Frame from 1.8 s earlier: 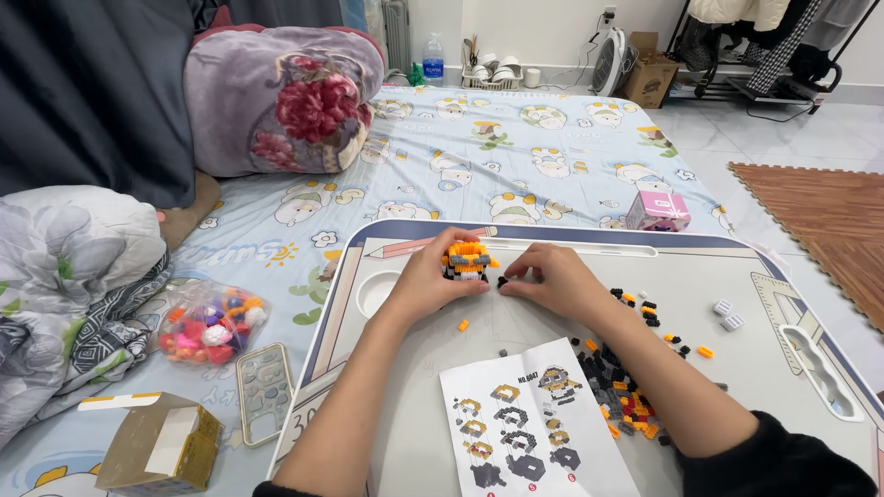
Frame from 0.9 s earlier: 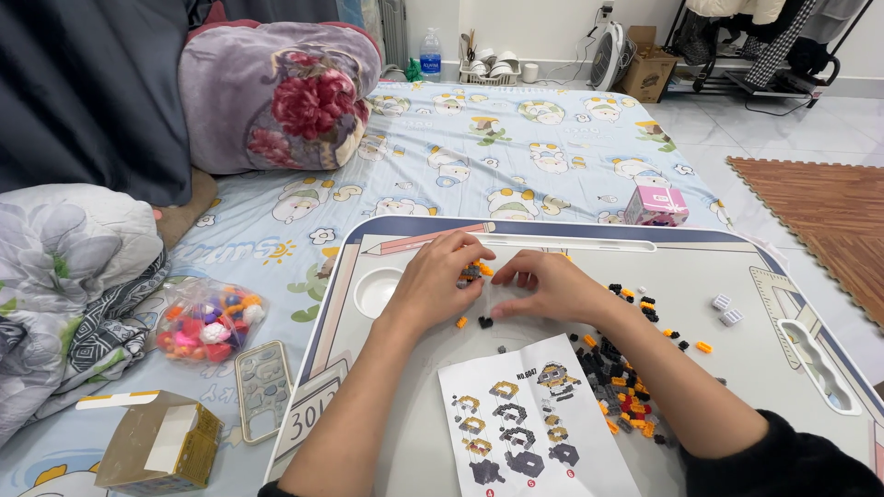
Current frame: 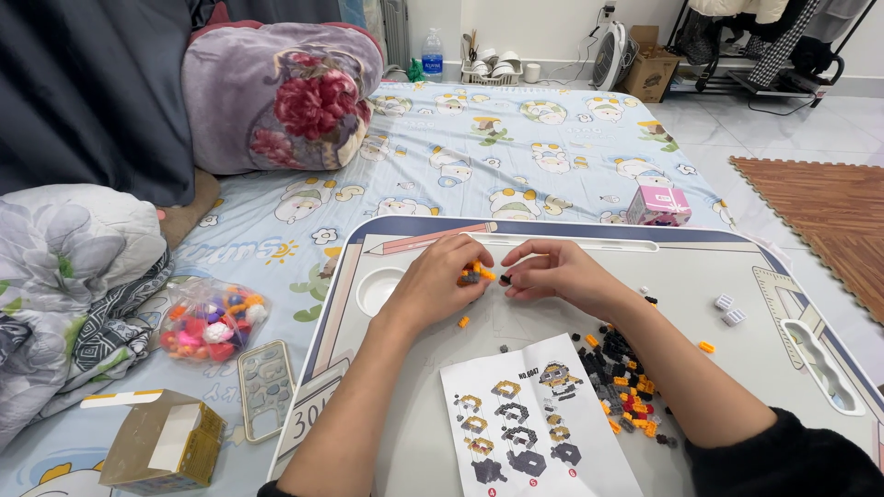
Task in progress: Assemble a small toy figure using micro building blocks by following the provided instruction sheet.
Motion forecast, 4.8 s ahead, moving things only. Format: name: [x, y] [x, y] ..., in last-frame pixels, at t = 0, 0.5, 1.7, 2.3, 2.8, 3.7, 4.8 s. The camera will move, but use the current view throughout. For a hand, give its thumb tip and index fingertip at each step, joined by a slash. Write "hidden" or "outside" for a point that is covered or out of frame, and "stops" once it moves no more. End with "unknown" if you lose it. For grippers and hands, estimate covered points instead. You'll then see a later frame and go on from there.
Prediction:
left hand: [483, 285]/[488, 267] [433, 320]/[450, 242] [495, 280]/[494, 269] [497, 283]/[495, 271] [499, 280]/[496, 271] [496, 279]/[495, 268] [593, 392]/[624, 340]

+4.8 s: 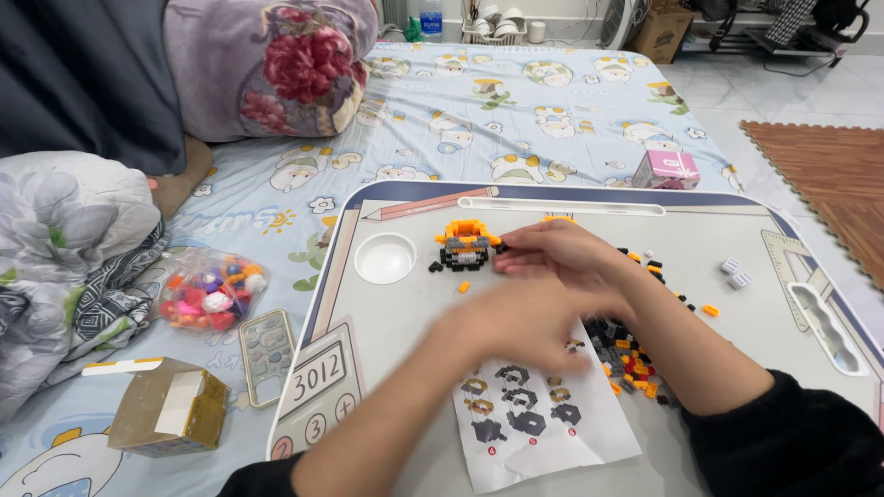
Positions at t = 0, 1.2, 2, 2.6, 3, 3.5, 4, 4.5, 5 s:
white instruction sheet: [536, 400] [480, 376] [492, 358] [490, 359] [490, 358] [483, 363] [472, 354] [492, 394] [492, 394]
left hand: [593, 362]/[626, 310] [437, 352]/[430, 352] [435, 362]/[433, 342] [430, 363]/[431, 344] [431, 363]/[431, 343] [430, 377]/[431, 349] [455, 369]/[461, 359] [489, 254]/[498, 231] [497, 237]/[499, 234]

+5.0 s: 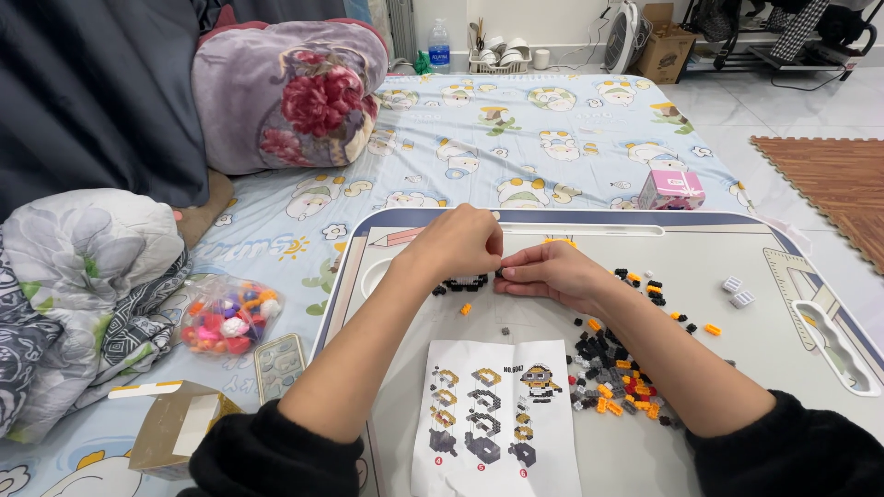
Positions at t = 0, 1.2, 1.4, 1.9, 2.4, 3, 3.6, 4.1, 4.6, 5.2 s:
left hand: [495, 261]/[498, 259] [490, 259]/[498, 257] [496, 261]/[501, 257] [507, 267]/[503, 256] [506, 259]/[500, 253] [503, 260]/[496, 250] [506, 257]/[501, 247] [508, 255]/[496, 235] [501, 244]/[498, 223] [508, 253]/[502, 239]
right hand: [505, 275]/[497, 271] [509, 266]/[499, 260] [507, 259]/[497, 264] [509, 260]/[499, 265] [511, 263]/[499, 265] [513, 262]/[500, 261] [513, 260]/[500, 257] [507, 250]/[498, 256] [508, 249]/[503, 257] [517, 256]/[503, 259]

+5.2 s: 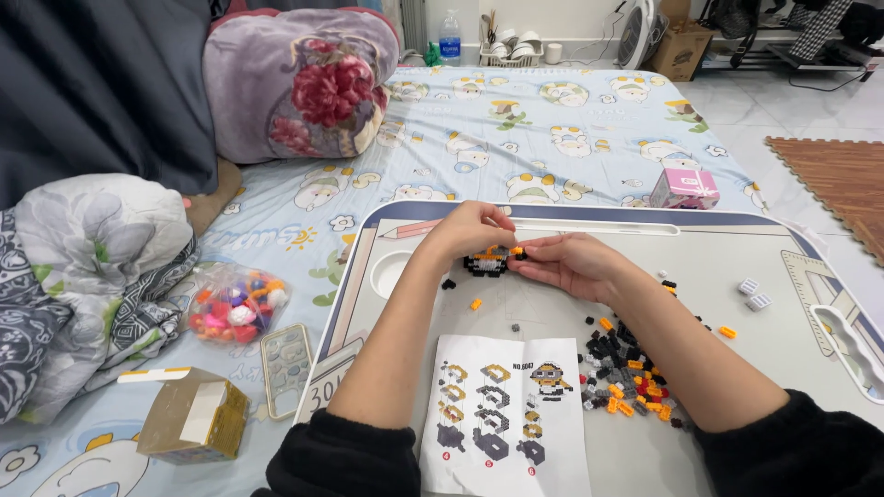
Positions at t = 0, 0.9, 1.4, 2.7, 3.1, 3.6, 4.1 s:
partly built orange, grey and black block figure: [486, 258] [486, 259] [478, 260] [482, 254] [485, 249] [492, 241] [496, 243]
small black block piece: [519, 255] [518, 256] [516, 254] hidden hidden [517, 273] [517, 273]
left hand: [518, 245]/[512, 231] [516, 251]/[513, 251] [500, 253]/[510, 251] [507, 274]/[513, 254] [498, 264]/[503, 247] [509, 245]/[502, 241] [512, 243]/[510, 242]
right hand: [527, 249]/[513, 251] [528, 251]/[516, 247] [526, 252]/[519, 247] [518, 252]/[509, 246] [516, 251]/[516, 243] [518, 242]/[513, 238] [524, 239]/[522, 233]

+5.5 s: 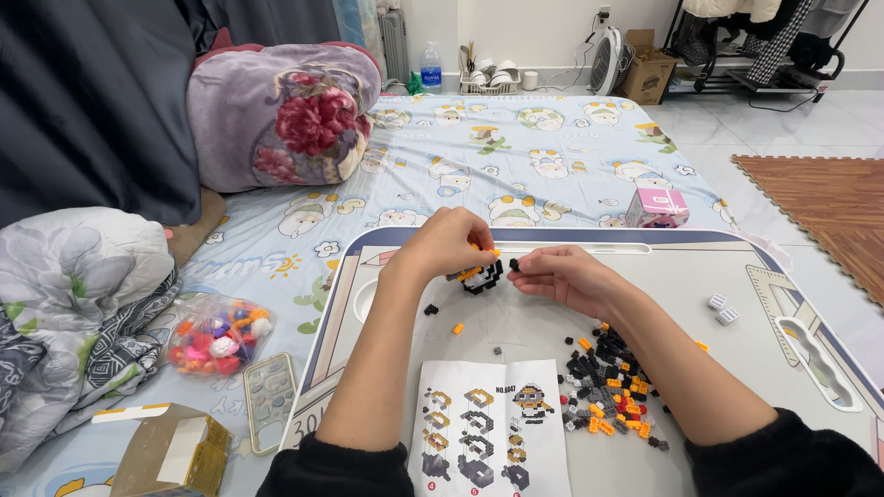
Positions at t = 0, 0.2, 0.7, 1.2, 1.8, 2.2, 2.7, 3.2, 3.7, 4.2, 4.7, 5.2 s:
small black block piece: [515, 264] [520, 255] [511, 257] [512, 258] [513, 267] [519, 264] [514, 265] [530, 247] [513, 279] [495, 292] [492, 293] [517, 277]
small orange brick: [457, 327] [457, 327] [457, 327] [457, 327] [457, 327] [457, 327] [457, 327] [457, 327] [474, 310] [492, 291] [490, 291] [514, 271]
small orange brick: [496, 253] [498, 253] [502, 251] [507, 254] [509, 260] [518, 257] [516, 257] [532, 280] [535, 345] stops
left hand: [491, 261]/[491, 254] [495, 263]/[493, 258] [500, 261]/[499, 256] [499, 260]/[504, 258] [497, 264]/[506, 264] [500, 267]/[506, 255] [505, 263]/[516, 258] [524, 281]/[531, 276] [462, 335]/[454, 322] [484, 296]/[491, 288] [482, 297]/[493, 291] [483, 263]/[493, 249]
right hand: [522, 265]/[514, 268] [527, 260]/[515, 256] [516, 262]/[513, 248] [513, 263]/[511, 249] [516, 260]/[513, 259] [525, 256]/[520, 254] [522, 257]/[519, 255] [540, 242]/[535, 241] [519, 272]/[514, 269] [497, 287]/[491, 283] [498, 290]/[494, 278] [521, 273]/[515, 268]

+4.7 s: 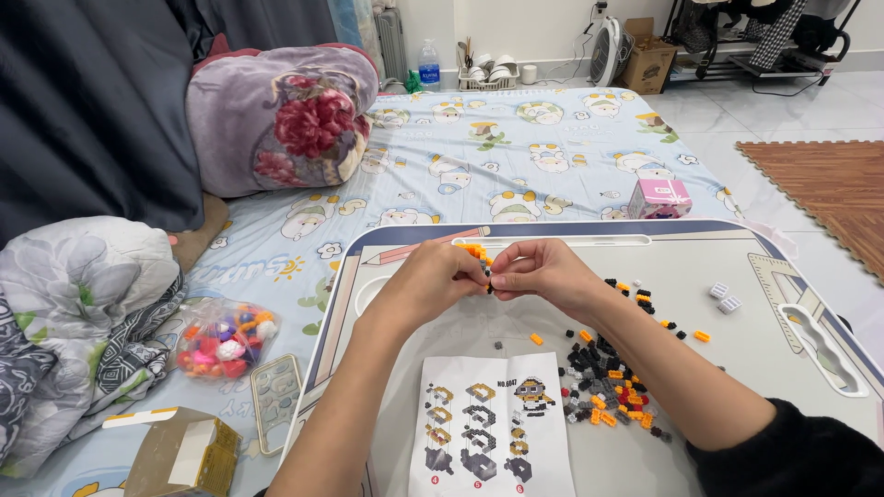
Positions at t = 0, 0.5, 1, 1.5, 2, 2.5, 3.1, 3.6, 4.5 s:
partly built orange, grey and black block figure: [474, 257] [475, 264] [483, 262] [488, 260] [488, 269] [495, 257] [468, 261] [471, 264] [477, 268]
small black block piece: [490, 287] [515, 270] [496, 272] [502, 260] [504, 266] [507, 259] [503, 261] [509, 266] hidden
small orange brick: [488, 286] [511, 265] [492, 265] [498, 254] [499, 260] [499, 258] [499, 255] [504, 260] hidden
left hand: [480, 291]/[491, 285] [481, 258]/[490, 243] [488, 271]/[488, 261] [491, 258]/[493, 251] [491, 263]/[498, 260] [495, 261]/[500, 252] [460, 249]/[456, 239] [462, 291]/[476, 242] [430, 314]/[438, 300]
right hand: [496, 284]/[492, 273] [519, 267]/[514, 262] [498, 264]/[493, 265] [506, 252]/[500, 253] [506, 257]/[502, 252] [512, 261]/[499, 250] [500, 282]/[499, 250] [494, 286]/[496, 237] [503, 289]/[484, 245]

